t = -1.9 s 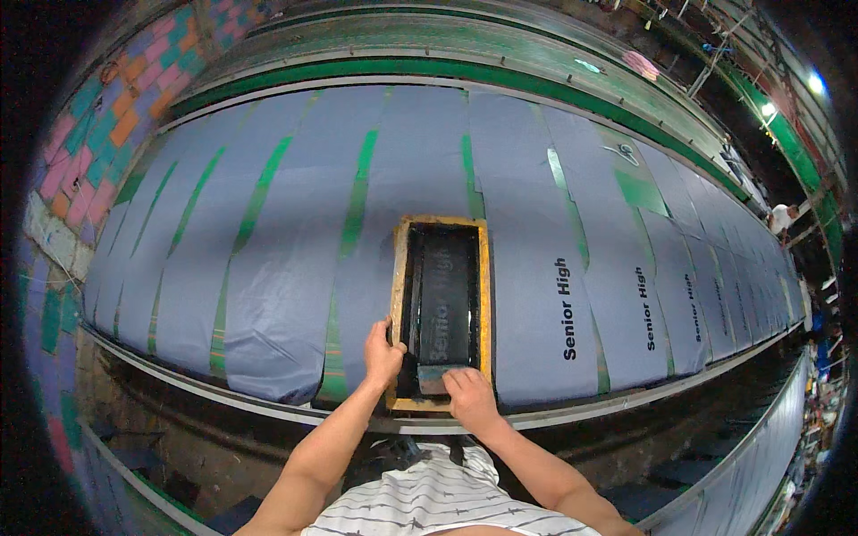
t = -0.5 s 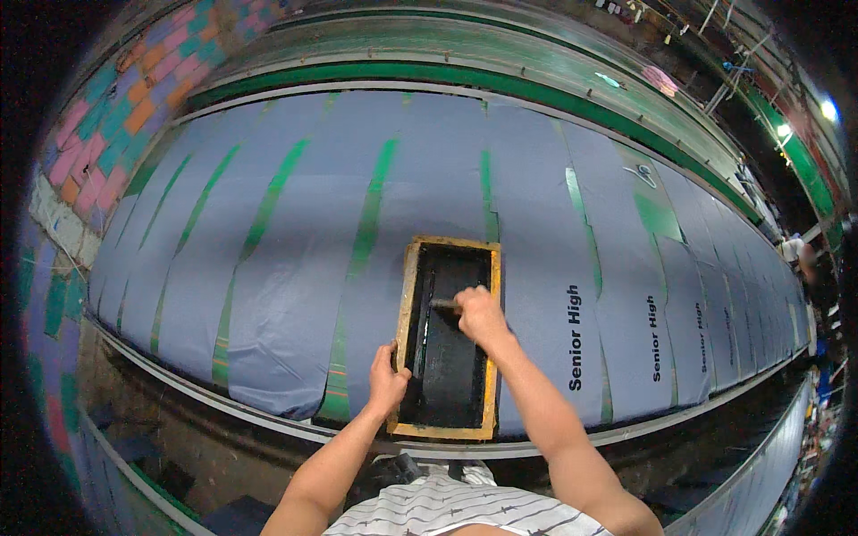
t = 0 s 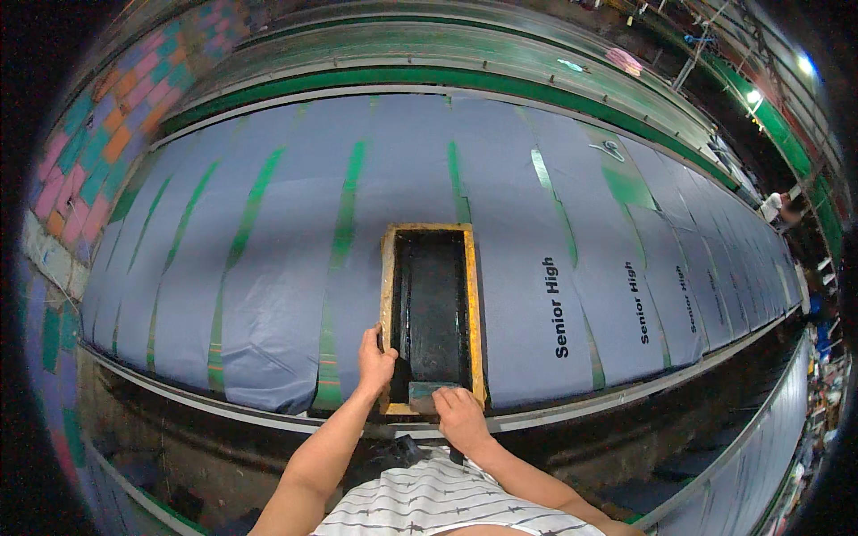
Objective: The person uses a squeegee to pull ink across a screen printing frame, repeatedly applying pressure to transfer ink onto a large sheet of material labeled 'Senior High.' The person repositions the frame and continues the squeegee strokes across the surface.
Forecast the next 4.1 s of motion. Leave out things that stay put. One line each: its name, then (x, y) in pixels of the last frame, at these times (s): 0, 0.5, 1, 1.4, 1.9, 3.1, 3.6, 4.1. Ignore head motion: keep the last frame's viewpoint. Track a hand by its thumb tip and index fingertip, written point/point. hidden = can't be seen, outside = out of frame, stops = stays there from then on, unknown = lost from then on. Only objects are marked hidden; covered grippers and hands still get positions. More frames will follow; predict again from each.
yellow wooden screen printing frame: (432, 316) (430, 316) (433, 307) (367, 296) (299, 310) (305, 316) stops
small ink-stained squeegee: (432, 397) (438, 403) (438, 403) (438, 403) (438, 403) (438, 403) (294, 390) (302, 388)
left hand: (391, 351)/(379, 327) (391, 349)/(378, 325) (390, 353)/(377, 323) (326, 340)/(316, 307) (269, 343)/(262, 317) (271, 345)/(264, 320) stops
right hand: (444, 412)/(437, 395) (467, 380)/(479, 359) (476, 361)/(481, 363) (416, 357)/(420, 350) (336, 360)/(345, 357) (339, 367)/(349, 363) (300, 405)/(295, 389) (306, 403)/(295, 387)

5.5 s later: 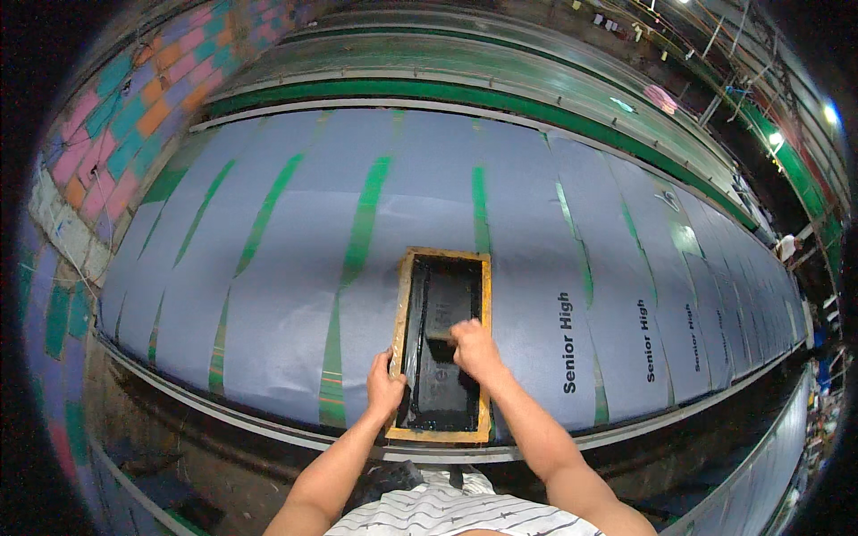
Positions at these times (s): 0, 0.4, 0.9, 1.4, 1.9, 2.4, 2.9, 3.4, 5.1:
yellow wooden screen printing frame: (444, 342) (445, 341) (443, 341) (425, 320) (320, 318) (308, 325) (311, 328) stops
small ink-stained squeegee: (449, 336) (443, 430) (242, 404) (242, 404) (242, 404) (242, 404) (242, 404) (244, 400) (319, 256)
left hand: (400, 377)/(392, 351) (399, 371)/(391, 345) (398, 371)/(389, 344) (377, 364)/(366, 331) (281, 352)/(275, 323) (272, 354)/(267, 326) (274, 354)/(270, 328) (275, 353)/(271, 330) (275, 364)/(271, 340)
right hand: (463, 343)/(456, 337) (450, 439)/(445, 422) (487, 388)/(493, 385) (467, 384)/(473, 379) (354, 378)/(365, 375) (338, 378)/(350, 377) (340, 379)/(353, 377) (292, 411)/(303, 393) (336, 268)/(333, 257)

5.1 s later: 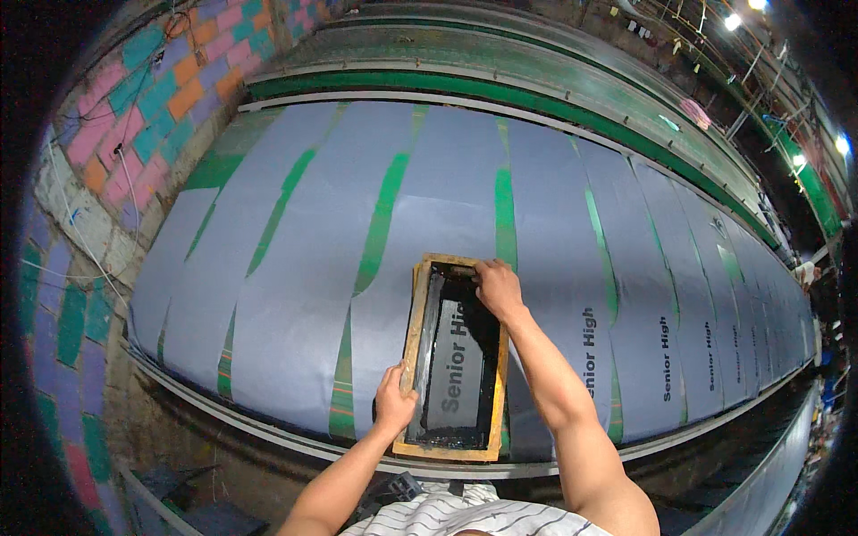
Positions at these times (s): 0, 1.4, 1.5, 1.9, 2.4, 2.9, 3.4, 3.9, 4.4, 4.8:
yellow wooden screen printing frame: (456, 356) (457, 349) (457, 350) (460, 344) (390, 323) (331, 326) stops
small ink-stained squeegee: (473, 273) (455, 440) (455, 440) (455, 440) (455, 440) (455, 440) (455, 440) (455, 440) (310, 417) (313, 405)
left hand: (410, 390)/(404, 363) (411, 378)/(403, 351) (411, 378)/(403, 351) (410, 382)/(401, 351) (342, 360)/(335, 327) (292, 353)/(287, 325) stops
right hand: (481, 284)/(480, 274) (501, 408)/(510, 397) (501, 405)/(506, 396) (500, 409)/(503, 401) (433, 395)/(439, 386) (360, 390)/(371, 385) (355, 389)/(367, 385) (355, 390)/(367, 387) (309, 436)/(307, 411) (318, 426)/(316, 412)

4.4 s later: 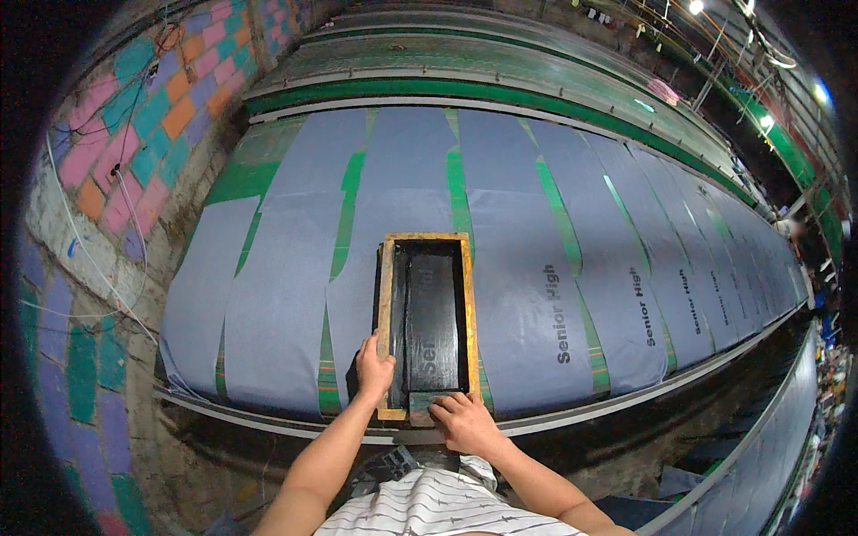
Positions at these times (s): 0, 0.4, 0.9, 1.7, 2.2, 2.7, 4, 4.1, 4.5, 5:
yellow wooden screen printing frame: (428, 323) (431, 324) (430, 324) (428, 325) (432, 326) (435, 324) (357, 307) (337, 309) (316, 320) (313, 323)
small ink-stained squeegee: (434, 410) (435, 398) (432, 355) (429, 246) (433, 301) (437, 407) (340, 400) stops
left hand: (387, 357)/(377, 333) (390, 359)/(379, 333) (390, 360)/(379, 338) (393, 364)/(382, 339) (396, 363)/(386, 339) (394, 358)/(383, 333) (321, 349)/(310, 320) (304, 348)/(294, 320) (286, 354)/(278, 328) (282, 355)/(274, 329)
right hand: (442, 428)/(437, 403) (448, 415)/(446, 401) (448, 369)/(440, 357) (442, 255)/(441, 248) (448, 317)/(446, 308) (448, 422)/(440, 404) (395, 362)/(405, 358) (372, 362)/(384, 358) (343, 369)/(358, 365) (338, 370)/(354, 371)

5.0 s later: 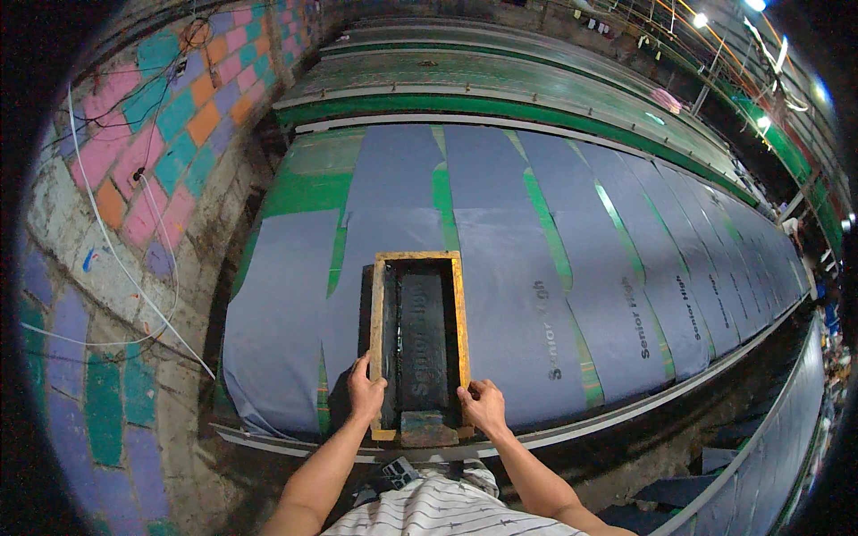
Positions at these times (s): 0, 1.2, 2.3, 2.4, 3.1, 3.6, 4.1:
small ink-stained squeegee: (428, 429) (424, 414) (423, 278) (422, 275) (430, 349) (434, 424) (308, 424)
right hand: (459, 388)/(469, 388) (437, 427)/(435, 411) (432, 290)/(428, 279) (431, 281)/(428, 274) (441, 361)/(435, 350) (444, 444)/(437, 422) (469, 386)/(477, 385)

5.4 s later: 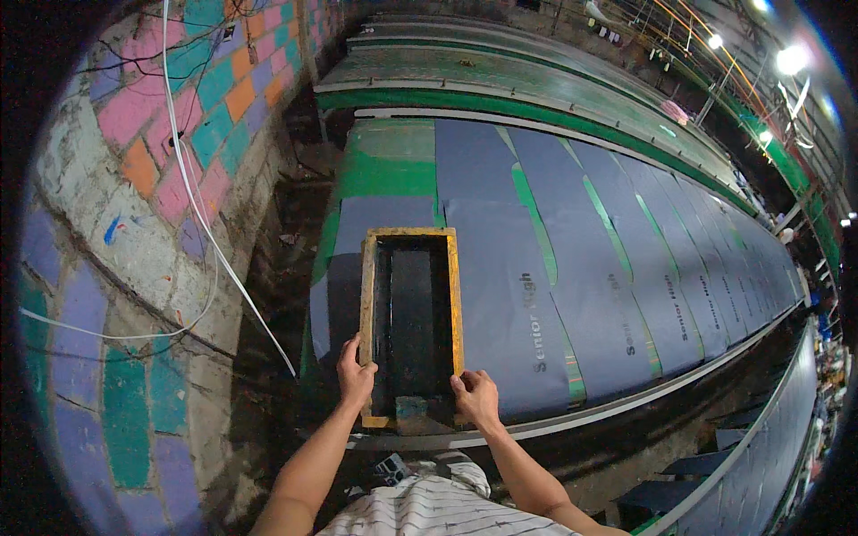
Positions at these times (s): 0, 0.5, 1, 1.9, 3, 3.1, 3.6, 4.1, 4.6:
small ink-stained squeegee: (422, 415) (422, 415) (422, 415) (422, 415) (417, 406) (415, 394) (415, 283) (418, 255) (417, 317)
left hand: (371, 366)/(359, 334) (369, 366)/(358, 335) (368, 366)/(356, 336) (368, 366)/(356, 337) (374, 366)/(364, 342) stops
right hand: (452, 377)/(462, 376) (450, 380)/(459, 379) (447, 381)/(457, 381) (449, 380)/(458, 380) (430, 420)/(423, 404) (429, 407)/(422, 391) (424, 295)/(421, 283) (424, 260)/(424, 253) (425, 321)/(424, 314)

